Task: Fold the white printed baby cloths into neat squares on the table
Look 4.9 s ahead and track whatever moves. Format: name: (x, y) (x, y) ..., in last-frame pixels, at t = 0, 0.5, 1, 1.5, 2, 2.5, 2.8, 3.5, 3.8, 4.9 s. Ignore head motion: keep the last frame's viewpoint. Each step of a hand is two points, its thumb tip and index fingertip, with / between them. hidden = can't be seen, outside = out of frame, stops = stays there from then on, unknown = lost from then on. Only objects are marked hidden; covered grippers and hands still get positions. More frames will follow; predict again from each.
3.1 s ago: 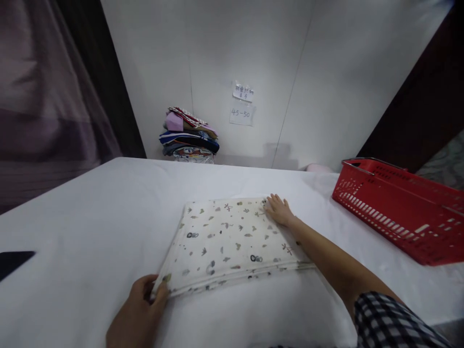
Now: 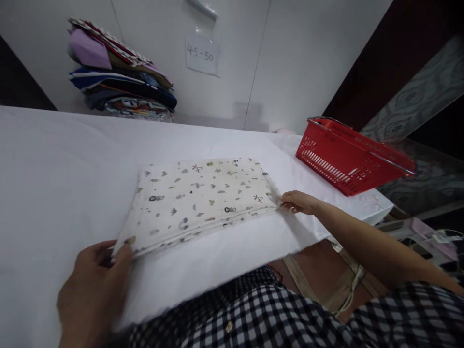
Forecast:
white printed baby cloth: (199, 200) (199, 199) (200, 200) (202, 197) (206, 197) (208, 198) (202, 199) (199, 200) (199, 202) (223, 195)
left hand: (130, 242)/(111, 245) (128, 243)/(112, 245) (129, 243)/(114, 245) (131, 243)/(116, 245) (131, 244)/(115, 245) (128, 246)/(113, 246) (125, 246)/(112, 247) (123, 246)/(112, 250) (121, 247)/(108, 251) (117, 256)/(113, 252)
right hand: (277, 200)/(283, 202) (276, 204)/(283, 205) (275, 205)/(284, 204) (283, 196)/(288, 197) (281, 203)/(285, 202) (280, 199)/(281, 199) (243, 192)/(242, 177) unknown

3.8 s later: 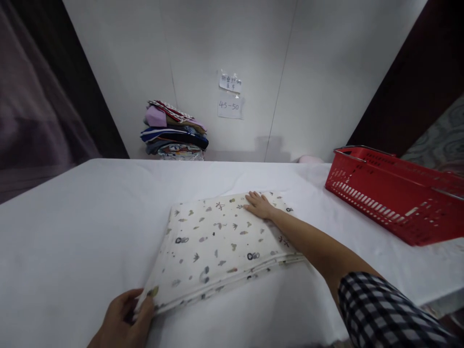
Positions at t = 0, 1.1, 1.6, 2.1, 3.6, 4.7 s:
white printed baby cloth: (223, 242) (248, 240) (241, 238) (244, 241) (245, 236) (234, 241)
left hand: (149, 291)/(138, 293) (143, 305)/(142, 299) (146, 303)/(141, 296) (153, 299)/(143, 288) (222, 286)/(219, 285) (265, 271)/(261, 271)
right hand: (246, 205)/(248, 195) (191, 227)/(194, 212) (198, 258)/(195, 238) (266, 262)/(256, 253) (266, 272)/(259, 273) (307, 255)/(298, 252)

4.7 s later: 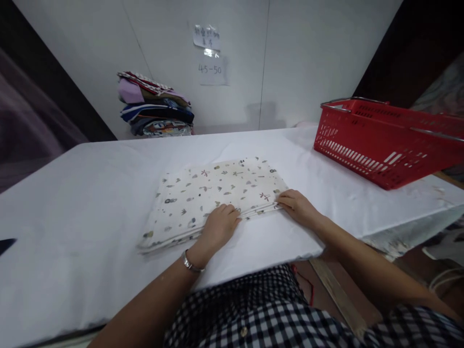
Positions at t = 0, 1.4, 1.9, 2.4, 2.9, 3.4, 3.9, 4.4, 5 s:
left hand: (241, 217)/(239, 219) (240, 214)/(240, 213) (238, 210)/(238, 210) (237, 214)/(237, 218) (241, 211)/(247, 211) (263, 208)/(261, 211) (264, 207)/(265, 210) (266, 214)/(268, 214) (267, 216)/(268, 216)
right hand: (280, 203)/(274, 202) (287, 195)/(278, 193) (285, 198)/(278, 195) (283, 202)/(276, 200) (283, 197)/(282, 200) (282, 198)/(280, 200) (283, 200)/(280, 200) (290, 206)/(282, 205) (290, 208)/(286, 208)

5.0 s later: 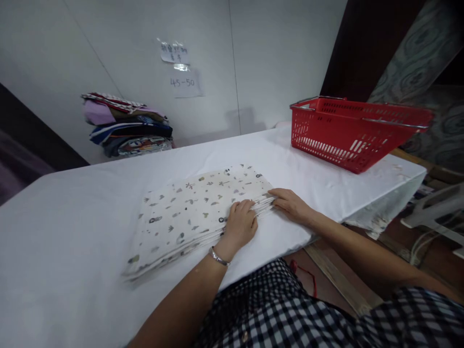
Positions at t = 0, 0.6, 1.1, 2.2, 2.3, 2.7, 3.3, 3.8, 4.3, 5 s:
white printed baby cloth: (199, 210) (201, 210) (206, 205) (199, 206) (199, 207) (198, 208) (196, 209) (191, 209) stops
left hand: (255, 218)/(256, 217) (264, 210)/(265, 201) (265, 210)/(269, 204) (269, 212)/(272, 209) (270, 212)/(272, 210) (272, 212)/(273, 212) (270, 211)/(273, 211) (271, 211)/(274, 210) (272, 209)/(273, 209) (272, 212)/(277, 209)
right hand: (275, 206)/(272, 206) (277, 207)/(272, 207) (280, 208)/(276, 210) (280, 207)/(274, 210) (280, 209)/(273, 209) (285, 202)/(281, 202) (269, 191)/(273, 191) (287, 201)/(287, 201) (286, 206)/(284, 206) (290, 205)/(288, 207)

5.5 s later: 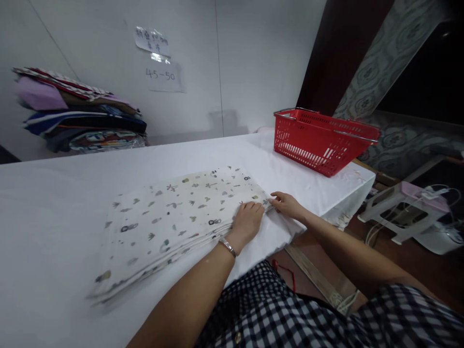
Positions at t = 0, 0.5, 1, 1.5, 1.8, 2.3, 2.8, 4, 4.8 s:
white printed baby cloth: (181, 217) (169, 223) (184, 225) (184, 225) (184, 225) (184, 225) (184, 225) (191, 228) (185, 226)
left hand: (261, 214)/(265, 211) (265, 222)/(263, 216) (235, 235)/(236, 224) (205, 251)/(207, 233) (194, 261)/(198, 243) (162, 291)/(157, 266) (131, 298)/(130, 278) (111, 277)/(102, 282) (103, 282)/(92, 274)
right hand: (270, 201)/(269, 197) (261, 206)/(257, 197) (258, 219)/(251, 204) (247, 232)/(236, 216) (249, 233)/(237, 218) (229, 251)/(212, 233) (220, 255)/(202, 238) (202, 272)/(187, 247) (200, 273)/(185, 249)

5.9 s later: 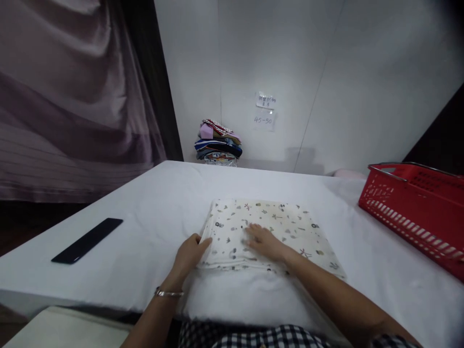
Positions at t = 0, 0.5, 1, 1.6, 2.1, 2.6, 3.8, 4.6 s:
white printed baby cloth: (264, 234) (260, 235) (265, 233) (289, 228) (291, 229) (293, 233) stops
left hand: (209, 238)/(202, 246) (209, 233)/(204, 237) (219, 226)/(219, 229) (323, 242)/(317, 239) (329, 255)/(322, 237) (302, 244)/(295, 229) (303, 255)/(302, 249) (297, 261)/(298, 251)
right hand: (246, 240)/(246, 227) (250, 219)/(253, 212) (250, 216)/(252, 209) (321, 223)/(307, 221) (313, 226)/(310, 231) (317, 225)/(310, 218) (330, 246)/(330, 232) (340, 258)/(345, 264)

